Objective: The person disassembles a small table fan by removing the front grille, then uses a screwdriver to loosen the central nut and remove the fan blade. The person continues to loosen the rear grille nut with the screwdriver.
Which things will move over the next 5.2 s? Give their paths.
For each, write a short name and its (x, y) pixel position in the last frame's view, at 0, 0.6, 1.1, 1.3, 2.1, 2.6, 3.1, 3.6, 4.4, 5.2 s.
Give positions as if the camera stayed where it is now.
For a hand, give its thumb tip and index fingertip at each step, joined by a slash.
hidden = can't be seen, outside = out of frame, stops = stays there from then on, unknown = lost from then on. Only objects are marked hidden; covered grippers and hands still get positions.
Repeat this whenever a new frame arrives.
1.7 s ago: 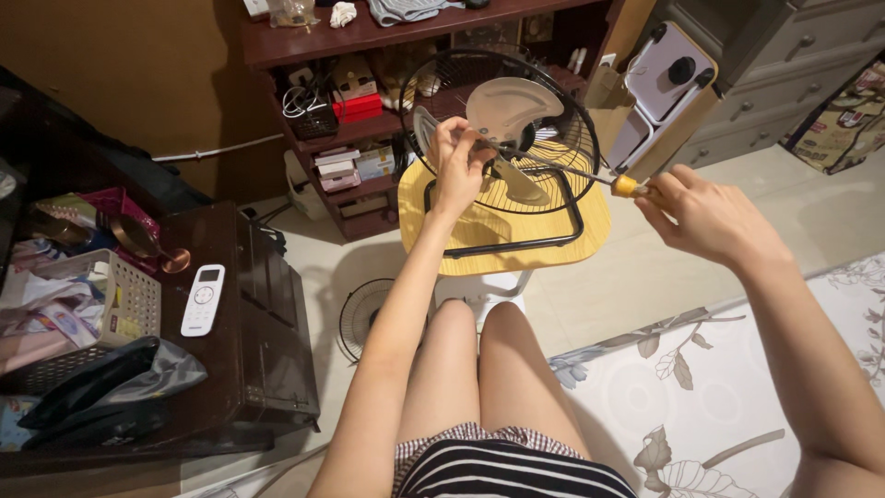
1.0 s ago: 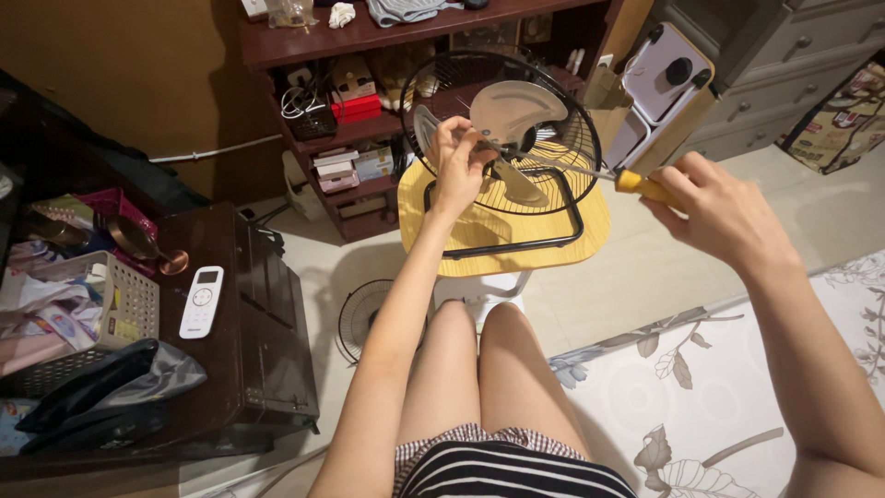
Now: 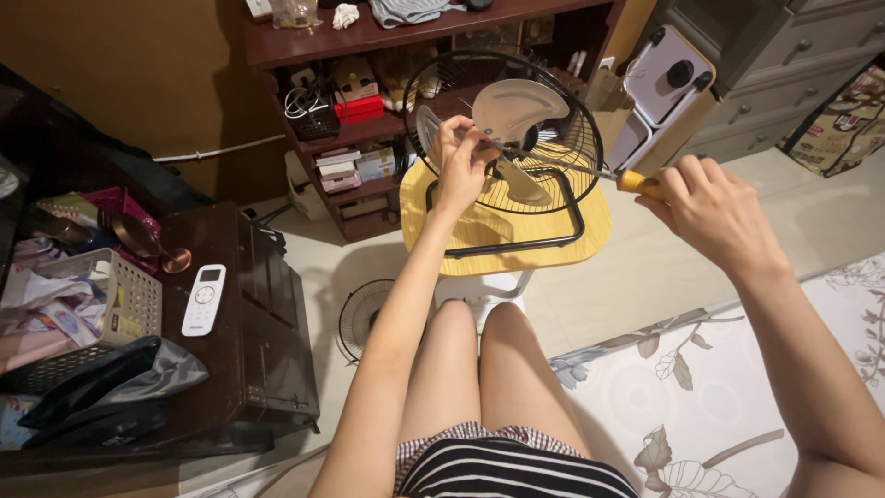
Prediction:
yellow-handled screwdriver: (603, 174) (604, 170) (602, 175) (603, 173) (602, 170) (600, 170) (603, 167) (601, 168) (603, 168) (627, 182)
left hand: (489, 152)/(489, 138) (491, 153)/(490, 139) (490, 156)/(488, 141) (489, 155)/(488, 138) (488, 154)/(486, 137) (483, 155)/(488, 135) (485, 155)/(487, 137) (491, 151)/(470, 127) (503, 162)/(504, 154) (508, 152)/(502, 148)
right hand: (640, 198)/(667, 181) (662, 192)/(653, 170) (646, 202)/(658, 182) (649, 198)/(651, 183) (639, 195)/(650, 166) (638, 195)/(653, 169) (652, 186)/(657, 163) (642, 193)/(655, 173) (639, 188)/(655, 169) (658, 203)/(681, 195)

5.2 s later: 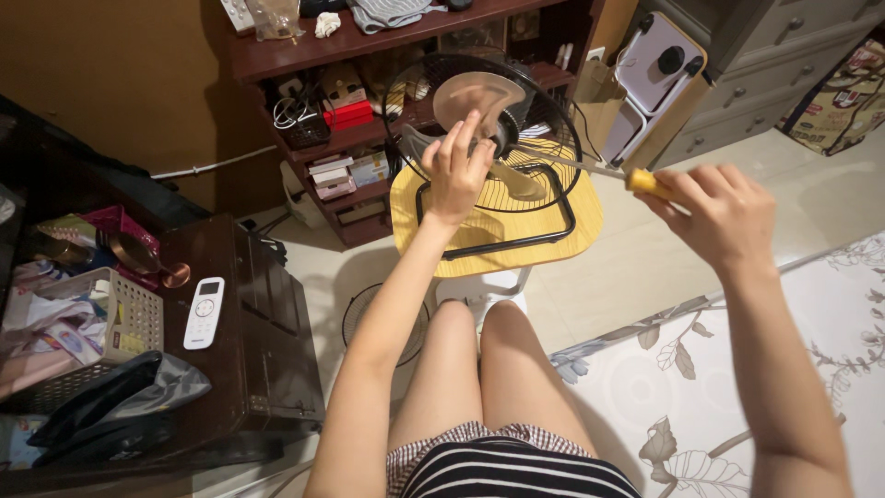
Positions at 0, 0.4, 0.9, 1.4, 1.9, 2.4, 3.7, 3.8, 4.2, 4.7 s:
yellow-handled screwdriver: (611, 173) (604, 214) (576, 237) (542, 264) (540, 247) (510, 214) stops
translucent three-wing fan blade: (481, 138) (475, 138) (475, 138) (475, 138) (475, 138) (475, 138) (481, 142) (480, 142) (475, 145) (454, 171)
left hand: (493, 148)/(487, 144) (479, 151)/(471, 142) (428, 211)/(426, 203) (443, 223)/(444, 217) (416, 195)/(415, 189) (424, 201)/(424, 193) (478, 162)/(468, 148) (479, 163)/(468, 148) (478, 167)/(466, 151) (462, 191)/(446, 180)
right hand: (644, 192)/(665, 183) (615, 243)/(629, 235) (587, 266)/(596, 258) (561, 288)/(568, 279) (562, 265)/(574, 255) (533, 220)/(542, 206) (523, 178)/(528, 155) (524, 177)/(526, 156) (527, 176)/(522, 155) (510, 193)/(499, 174)

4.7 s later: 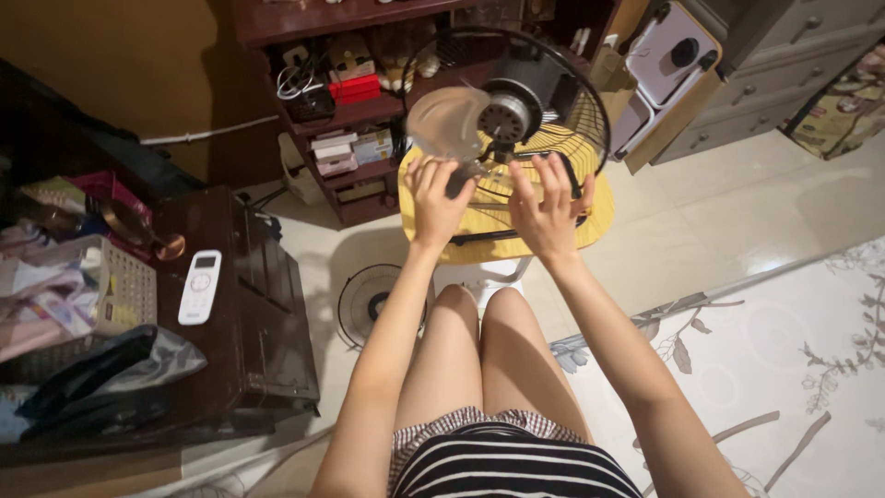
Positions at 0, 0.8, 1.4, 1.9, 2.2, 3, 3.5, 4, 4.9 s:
yellow-handled screwdriver: (498, 208) (498, 208) (498, 208) (498, 208) (498, 208) (498, 208) (494, 189) (538, 246) (578, 242)
translucent three-wing fan blade: (467, 158) (305, 291) (328, 288) (335, 273) (337, 266) (389, 334) stops
left hand: (472, 180)/(457, 167) (339, 294)/(328, 294) (375, 299)/(366, 315) (372, 302)/(361, 309) (369, 299)/(363, 300) (318, 237)/(317, 230) (409, 183)/(406, 167) (428, 138)/(395, 105) (414, 189)/(403, 173)
right hand: (523, 184)/(514, 164) (396, 271)/(388, 242) (390, 290)/(377, 261) (397, 290)/(390, 260) (400, 282)/(394, 253) (446, 230)/(442, 216) (525, 200)/(521, 183) (569, 260)/(571, 250) (576, 270)/(581, 273)

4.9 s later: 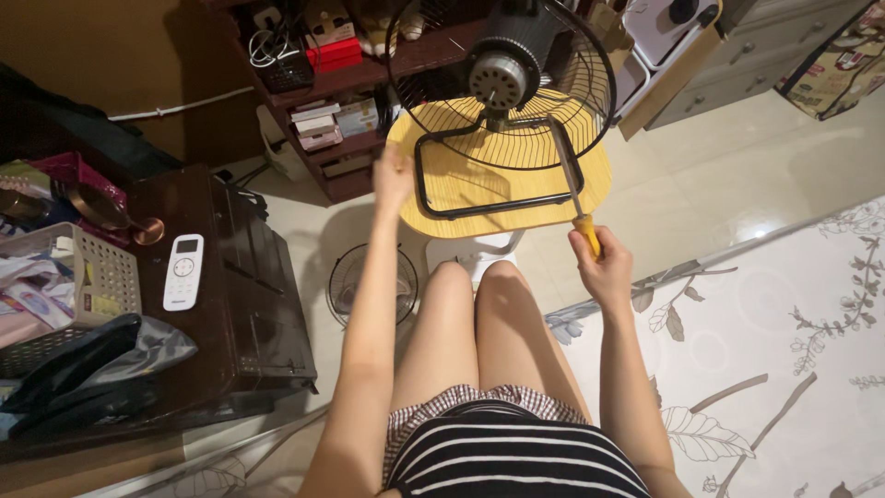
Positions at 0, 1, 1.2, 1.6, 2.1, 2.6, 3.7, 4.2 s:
yellow-handled screwdriver: (577, 205) (627, 159) (625, 146) (627, 206) (545, 186) (545, 183) (557, 178) (557, 180)
left hand: (406, 157)/(394, 140) (428, 176)/(413, 155) (431, 178)/(412, 159) (415, 120)/(388, 101) (461, 14)/outside (462, 17)/outside (467, 19)/outside (468, 18)/outside
right hand: (574, 233)/(579, 236) (578, 190)/(596, 185) (583, 176)/(601, 167) (584, 222)/(596, 226) (540, 226)/(539, 218) (544, 224)/(542, 216) (573, 212)/(541, 206) (575, 215)/(542, 208)

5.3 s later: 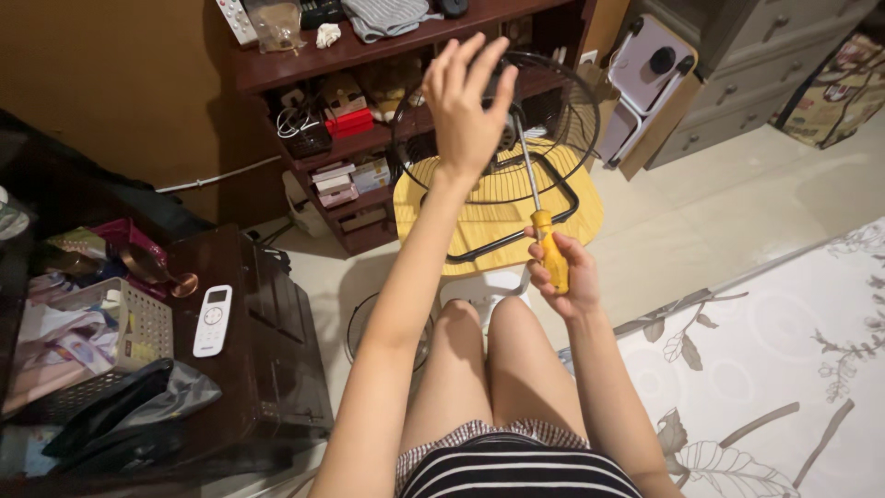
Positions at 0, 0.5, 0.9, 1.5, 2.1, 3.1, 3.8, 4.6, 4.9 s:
yellow-handled screwdriver: (536, 203) (535, 202) (538, 197) (536, 183) (534, 184) (549, 179) (552, 179) (537, 185) (536, 186)
left hand: (507, 74)/(497, 49) (475, 214)/(455, 198) (473, 189)/(471, 193) (478, 191)/(487, 195) (481, 191)/(465, 172) (483, 194)/(473, 174) (484, 195)/(471, 173) (519, 158)/(471, 128) (519, 136)/(494, 106)
right hand: (561, 235)/(530, 230) (557, 230)/(526, 226) (562, 227)/(529, 220) (566, 214)/(532, 205) (561, 216)/(527, 206) (577, 204)/(551, 207) (581, 210)/(563, 216) (567, 222)/(538, 208) (563, 218)/(532, 204)

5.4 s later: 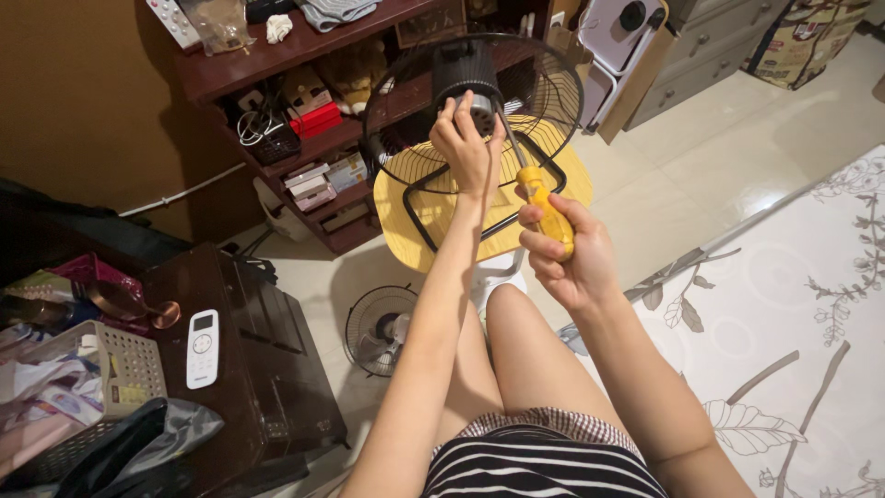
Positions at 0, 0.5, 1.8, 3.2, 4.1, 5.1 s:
left hand: (497, 118)/(467, 93) (497, 118)/(466, 94) (495, 119)/(464, 93) (494, 117)/(462, 95) (515, 138)/(486, 108) (425, 148)/(408, 127)
right hand: (556, 197)/(528, 192) (551, 201)/(532, 199) (551, 201)/(533, 199) (537, 210)/(549, 178) (526, 215)/(524, 180) (555, 216)/(541, 201)

